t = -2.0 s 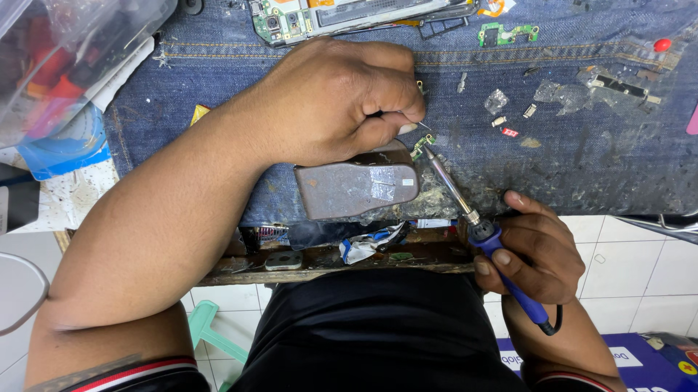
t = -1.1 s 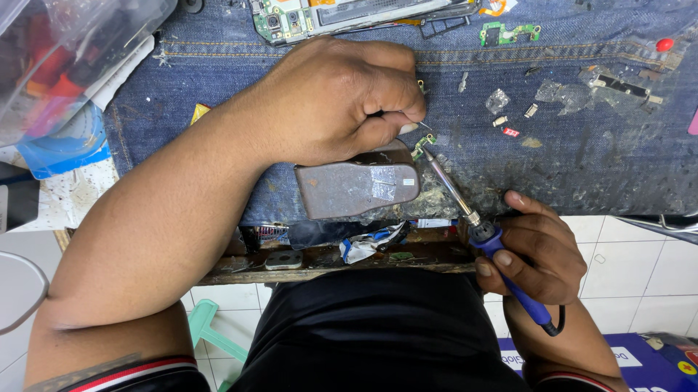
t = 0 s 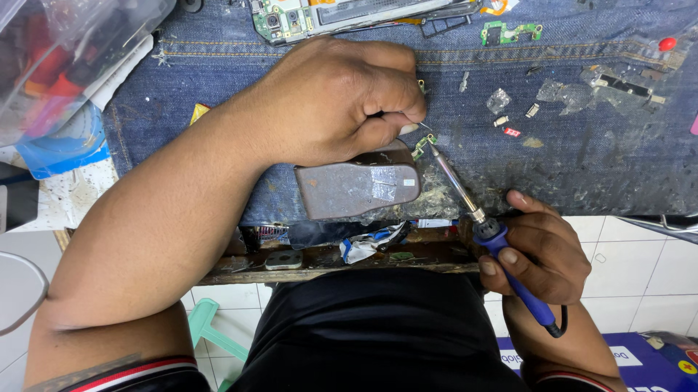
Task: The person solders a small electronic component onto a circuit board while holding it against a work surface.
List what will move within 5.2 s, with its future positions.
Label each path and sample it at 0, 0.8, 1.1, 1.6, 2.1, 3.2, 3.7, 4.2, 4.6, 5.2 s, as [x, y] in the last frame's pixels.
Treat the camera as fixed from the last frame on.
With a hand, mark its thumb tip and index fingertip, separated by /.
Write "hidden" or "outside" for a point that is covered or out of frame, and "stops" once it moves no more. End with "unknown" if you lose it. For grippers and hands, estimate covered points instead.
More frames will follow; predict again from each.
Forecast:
right hand: [481, 260]/[506, 256] [483, 262]/[508, 255] [486, 262]/[508, 253] [485, 264]/[510, 255] [481, 262]/[507, 256] [485, 265]/[508, 255] [482, 265]/[506, 256] [490, 270]/[516, 259] [491, 269]/[520, 255] [495, 270]/[521, 253]

